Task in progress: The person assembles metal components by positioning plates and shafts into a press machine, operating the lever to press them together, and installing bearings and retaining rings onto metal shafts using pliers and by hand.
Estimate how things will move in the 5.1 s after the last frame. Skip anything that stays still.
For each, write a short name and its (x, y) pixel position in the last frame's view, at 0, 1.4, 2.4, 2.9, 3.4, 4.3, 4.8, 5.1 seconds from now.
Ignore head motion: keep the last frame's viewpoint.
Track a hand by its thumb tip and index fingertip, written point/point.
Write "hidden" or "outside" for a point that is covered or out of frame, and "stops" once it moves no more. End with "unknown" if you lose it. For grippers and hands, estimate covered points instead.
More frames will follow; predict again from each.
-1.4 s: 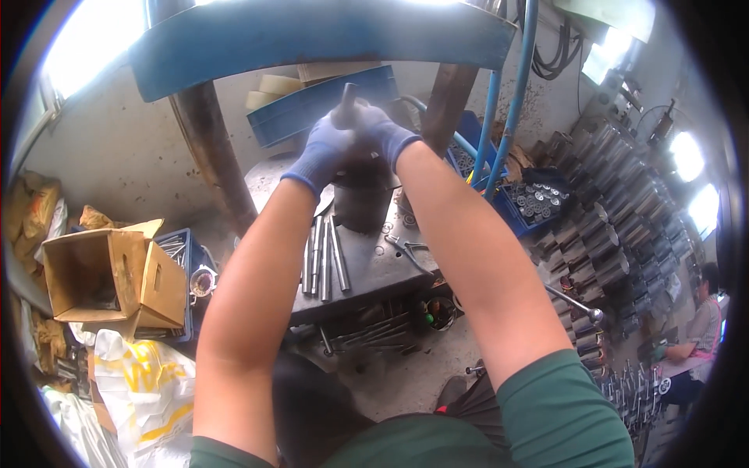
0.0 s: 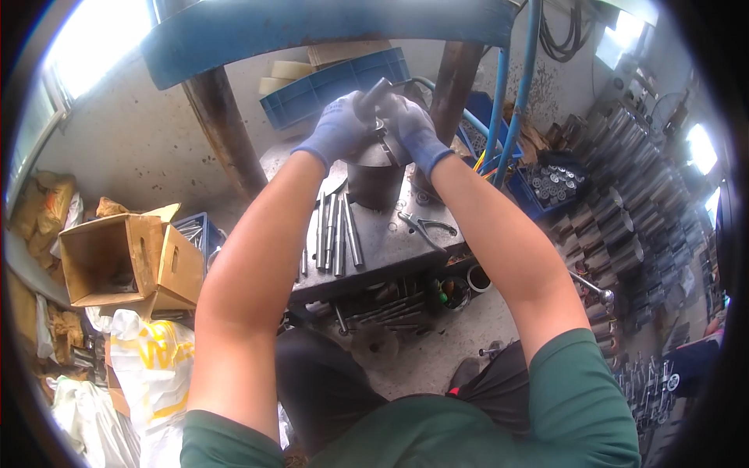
thick steel rod: (372, 97) (369, 93) (328, 111) (341, 108) (341, 108) (361, 239) (335, 117) (347, 74)
left hand: (384, 130)/(377, 99) (381, 117)/(375, 78) (341, 128)/(337, 117) (353, 128)/(346, 123) (356, 124)/(347, 119) (376, 251)/(389, 235) (361, 134)/(357, 123) (360, 89)/(358, 78)
right hand: (391, 97)/(384, 109) (377, 99)/(370, 101) (366, 74)/(364, 88) (375, 75)/(371, 88) (375, 77)/(372, 90) (442, 119)/(436, 106) (576, 307)/(578, 252) (572, 303)/(566, 275)

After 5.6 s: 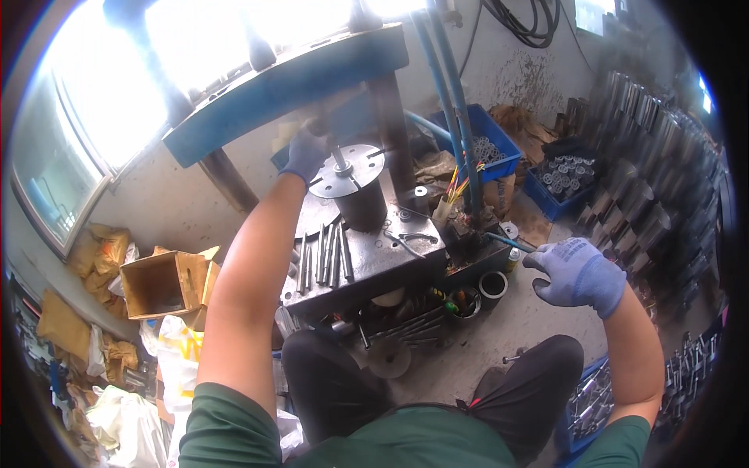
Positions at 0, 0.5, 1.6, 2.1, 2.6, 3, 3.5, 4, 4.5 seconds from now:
blue press lever with knob: (518, 245) (509, 251) (520, 261) (525, 270) (525, 274) (523, 266) (523, 266) (522, 271) (515, 264)
left hand: (328, 134)/(325, 130) (323, 136)/(318, 132) (328, 131)/(325, 128) (326, 135)/(322, 131) (328, 135)/(321, 133) (327, 141)/(322, 135) (335, 148)/(324, 140) (346, 157)/(325, 144) (343, 160)/(328, 147)
right hand: (540, 285)/(533, 264) (539, 291)/(532, 272) (546, 309)/(540, 293) (547, 323)/(540, 307) (545, 329)/(539, 318) (548, 311)/(538, 296) (546, 313)/(540, 300) (545, 320)/(539, 310) (548, 307)/(539, 296)

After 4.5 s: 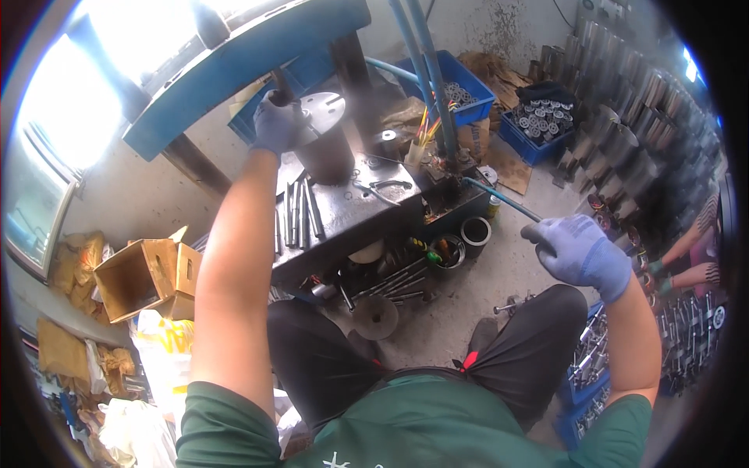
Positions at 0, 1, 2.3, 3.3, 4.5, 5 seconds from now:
thick steel rod: (284, 91) (257, 105) hidden (338, 199) stops
blue press lever with knob: (507, 200) (493, 189) hidden (493, 188) hidden (491, 179)
left hand: (307, 112)/(290, 100) (266, 110)/(260, 108) (356, 228)/(363, 226) (301, 235)/(288, 221) (253, 223)/(247, 216) (287, 238)/(286, 232)
right hand: (544, 253)/(533, 240) (525, 225)/(520, 207) (515, 128)/(529, 124) (549, 196)/(536, 192) (492, 172)/(492, 141) (515, 171)/(512, 142)

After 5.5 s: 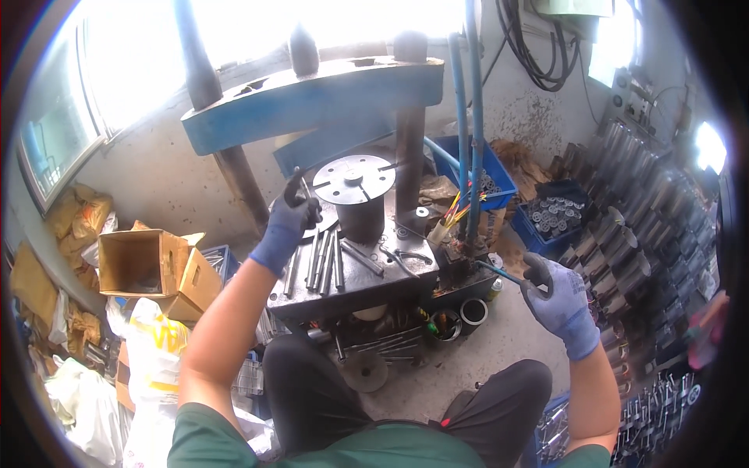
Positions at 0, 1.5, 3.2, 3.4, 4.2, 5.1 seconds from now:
thin steel pin: (309, 194) (347, 139) hidden (350, 148) (335, 140) (335, 136)
blue press lever with knob: (504, 274) (514, 265) hidden (517, 296) (506, 295) (514, 293)
left hand: (317, 201)/(313, 180) (351, 151)/(346, 147) (326, 143)/(329, 145) (348, 162)/(339, 144) (342, 146)/(339, 144) (343, 147)/(341, 139)
right hand: (528, 283)/(529, 257) (541, 254)/(544, 232) (519, 338)/(520, 326) (531, 346)/(527, 333) (533, 349)/(528, 334) (541, 346)/(535, 331)

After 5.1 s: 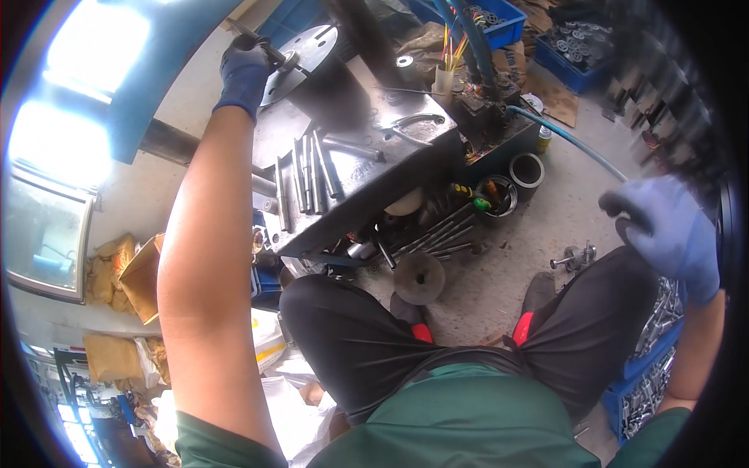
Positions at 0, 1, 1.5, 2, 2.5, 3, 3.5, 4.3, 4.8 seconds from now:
thin steel pin: (255, 40) (262, 47) (269, 47) (264, 48) (269, 91) (276, 134) (284, 176) (298, 200) (298, 200)
blue press lever with knob: (573, 140) (570, 141) (569, 145) (551, 115) (554, 88) (542, 60) (547, 114) (566, 116) (577, 118)
ball bearing: (288, 62) (288, 62) (288, 62) (288, 62) (288, 62) (288, 62) (288, 62) (300, 59) (405, 138)
left hand: (270, 43)/(266, 38) (263, 57)/(266, 50) (269, 61)/(274, 58) (303, 56)/(285, 53) (298, 53)/(285, 49) (267, 67)/(261, 60) (304, 197)/(292, 178) (371, 142)/(362, 130) (323, 140)/(331, 130)
right hand: (630, 226)/(619, 201) (626, 219)/(612, 200) (624, 221)/(607, 204) (617, 157)/(597, 134) (571, 8)/outside outside (587, 131)/(543, 47) (303, 59)/(309, 37) (407, 144)/(406, 120)

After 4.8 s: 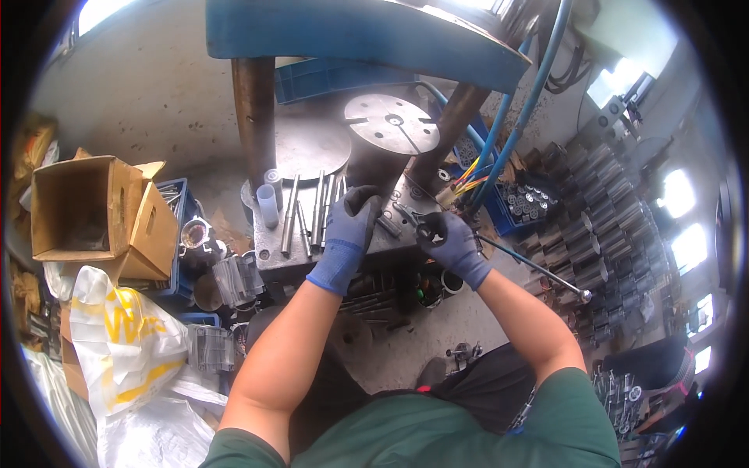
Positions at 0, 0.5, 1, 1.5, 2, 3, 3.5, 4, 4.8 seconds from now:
round slotted metal plate: (391, 124) (391, 124) (392, 122) (406, 178) (445, 306) (364, 349) (356, 343) stops
ball bearing: (431, 232) (412, 231) stops
left hand: (381, 198)/(378, 191) (395, 187)/(387, 180) (379, 135)/(379, 134) (392, 209)/(388, 175) (422, 322)/(413, 324) (338, 350)/(336, 342) (373, 179)/(371, 170) (359, 110)/(354, 105) (363, 105)/(361, 111)
right hand: (422, 234)/(428, 217) (428, 194)/(423, 191) (413, 133)/(395, 138) (418, 217)/(403, 216) (452, 337)/(440, 337) (371, 355)/(374, 358) (388, 126)/(398, 116) (371, 136)/(376, 134) (369, 123)/(373, 115)

